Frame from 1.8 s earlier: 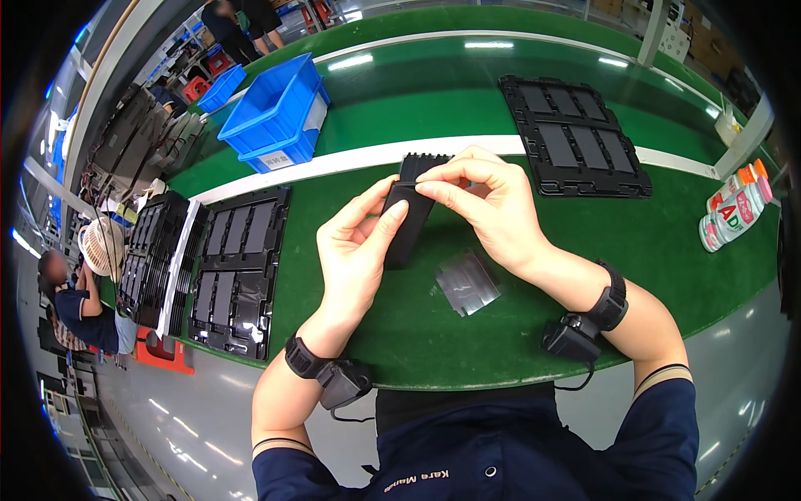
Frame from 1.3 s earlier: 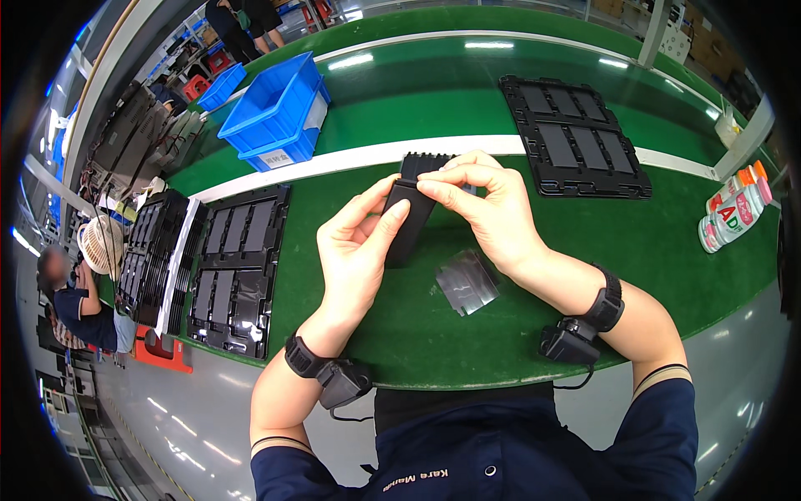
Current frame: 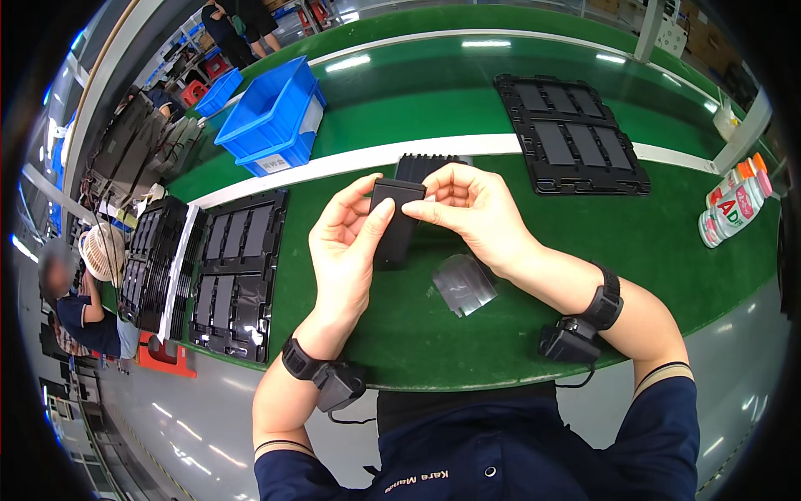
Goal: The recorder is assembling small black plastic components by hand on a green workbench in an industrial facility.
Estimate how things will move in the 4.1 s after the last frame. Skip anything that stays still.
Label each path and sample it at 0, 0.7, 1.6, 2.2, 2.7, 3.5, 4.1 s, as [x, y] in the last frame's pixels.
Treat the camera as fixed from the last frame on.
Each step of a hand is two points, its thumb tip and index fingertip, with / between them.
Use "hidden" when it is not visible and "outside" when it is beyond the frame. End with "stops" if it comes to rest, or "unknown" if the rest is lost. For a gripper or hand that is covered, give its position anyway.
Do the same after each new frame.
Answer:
black rectangular plastic component: [394, 223] [405, 254] [411, 235] [413, 235] stops
left hand: [390, 207]/[379, 175] [402, 220]/[401, 219] [375, 197]/[393, 194] [406, 221]/[401, 188] unknown
right hand: [413, 212]/[419, 199] [415, 240]/[421, 231] [424, 214]/[422, 190] [424, 212]/[414, 192] [421, 213]/[407, 194] [419, 191]/[414, 190] [419, 200]/[419, 200]

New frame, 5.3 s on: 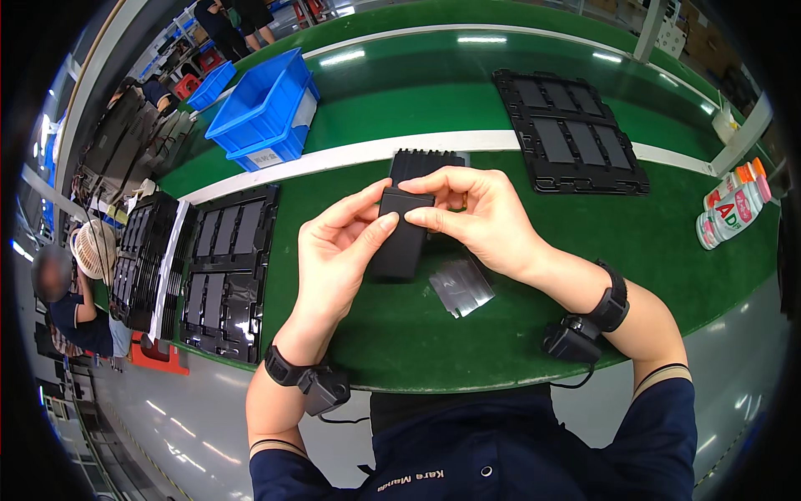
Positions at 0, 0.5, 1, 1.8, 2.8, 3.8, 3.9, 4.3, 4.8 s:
black rectangular plastic component: [402, 234] [404, 215] [398, 208] [404, 215] [401, 213] [408, 196] [405, 200] [410, 208] [421, 218]
left hand: [393, 223]/[387, 181] [400, 219]/[390, 177] [393, 214]/[384, 176] [400, 220]/[389, 178] [397, 218]/[387, 175] [370, 196]/[413, 185] [365, 203]/[414, 185] [362, 212]/[417, 191] [370, 219]/[426, 200]
right hand: [418, 220]/[405, 192] [417, 199]/[406, 163] [423, 188]/[425, 185] [422, 200]/[414, 173] [419, 193]/[411, 158] [432, 173]/[424, 135] [429, 181]/[421, 129] [444, 149]/[417, 148] [441, 162]/[430, 175]

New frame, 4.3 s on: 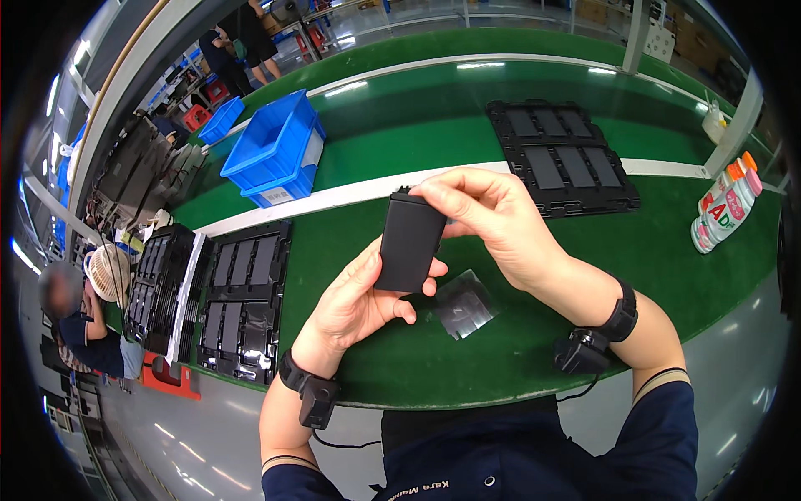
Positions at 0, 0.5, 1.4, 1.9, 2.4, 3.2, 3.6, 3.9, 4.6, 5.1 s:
black rectangular plastic component: [411, 243] [420, 251] [381, 227] [418, 251] [428, 273] [421, 269] [419, 266] [421, 267] [424, 271] [396, 255]
left hand: [368, 248]/[417, 226] [376, 253]/[425, 234] [340, 241]/[380, 210] [376, 261]/[421, 229] [402, 267]/[442, 251] [399, 256]/[435, 237] [390, 254]/[423, 230] [391, 255]/[423, 223] [399, 259]/[425, 223] [364, 247]/[397, 210]
right hand: [436, 191]/[414, 190] [433, 202]/[425, 214] [429, 222]/[426, 161] [455, 217]/[436, 196] [457, 244]/[451, 227] [446, 230]/[443, 217] [438, 222]/[430, 217] [437, 227]/[428, 224] [442, 233]/[431, 227] [429, 241]/[413, 207]

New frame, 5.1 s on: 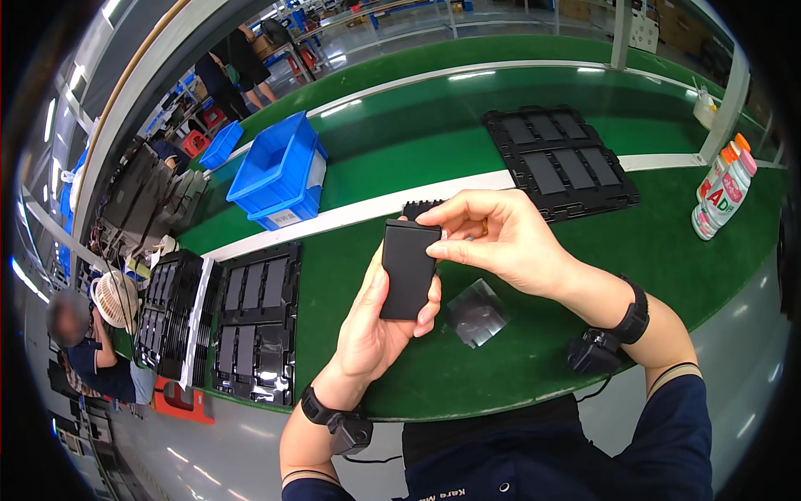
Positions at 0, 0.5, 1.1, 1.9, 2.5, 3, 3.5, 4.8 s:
black rectangular plastic component: [408, 271] [417, 279] [425, 282] [419, 276] [432, 288] [427, 288] [420, 283] [409, 271]
left hand: [377, 264]/[405, 226] [384, 272]/[417, 232] [392, 281]/[431, 242] [383, 268]/[419, 241] [412, 275]/[439, 262] [408, 275]/[435, 259] [391, 272]/[422, 254] [388, 266]/[414, 245]
right hand: [439, 254]/[421, 222] [432, 251]/[411, 228] [428, 238]/[420, 236] [448, 230]/[432, 226] [459, 257]/[451, 242] [445, 251]/[445, 237] [435, 241]/[425, 239] [428, 252]/[424, 240]

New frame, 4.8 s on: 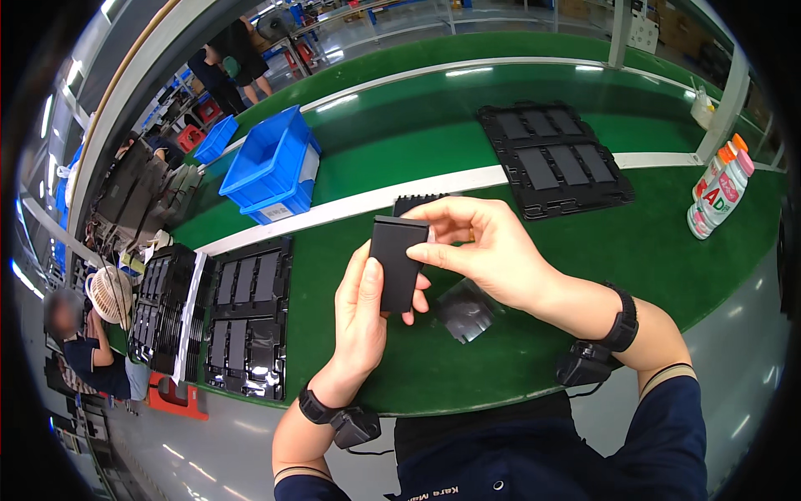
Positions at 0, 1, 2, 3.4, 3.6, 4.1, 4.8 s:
black rectangular plastic component: [397, 264] [401, 287] [402, 288] [414, 305] [414, 307] [422, 281] [408, 265]
left hand: [376, 259]/[402, 239] [400, 262]/[402, 258] [406, 264]/[407, 250] [417, 284]/[405, 248] [420, 287]/[406, 252] [425, 285]/[420, 250] [411, 264]/[396, 222]
right hand: [416, 246]/[413, 234] [413, 276]/[416, 265] [432, 258]/[424, 251] [435, 270]/[429, 272] [436, 275]/[432, 273] [443, 247]/[444, 242] [431, 230]/[423, 221]

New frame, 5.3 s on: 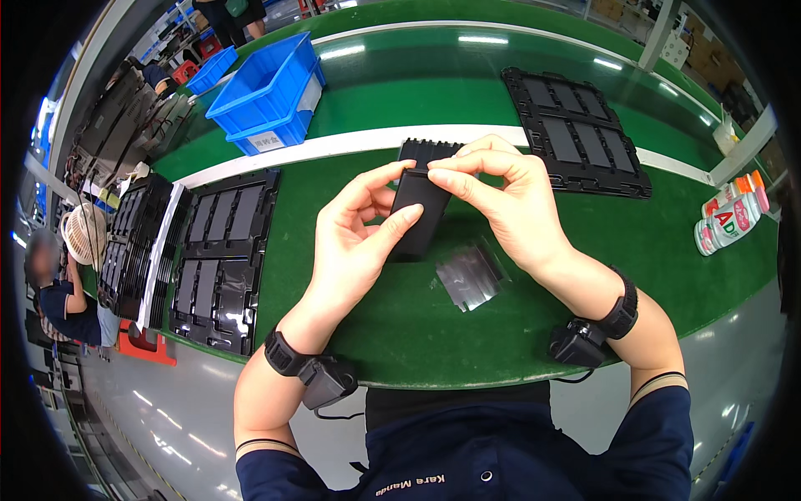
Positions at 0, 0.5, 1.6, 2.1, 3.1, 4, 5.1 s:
black rectangular plastic component: [417, 215] [418, 215] [410, 240] [412, 241] [420, 227] [417, 238] [420, 230]
left hand: [420, 215]/[410, 164] [422, 218]/[412, 165] [398, 199]/[403, 201] [403, 205]/[405, 203] [386, 180]/[396, 179] [391, 187]/[399, 185] [411, 213]/[408, 176]
right hand: [442, 180]/[438, 171] [442, 176]/[435, 174] [420, 222]/[423, 211] [422, 225]/[428, 216] [434, 203]/[427, 177] [434, 214]/[419, 193] [437, 194]/[430, 180]

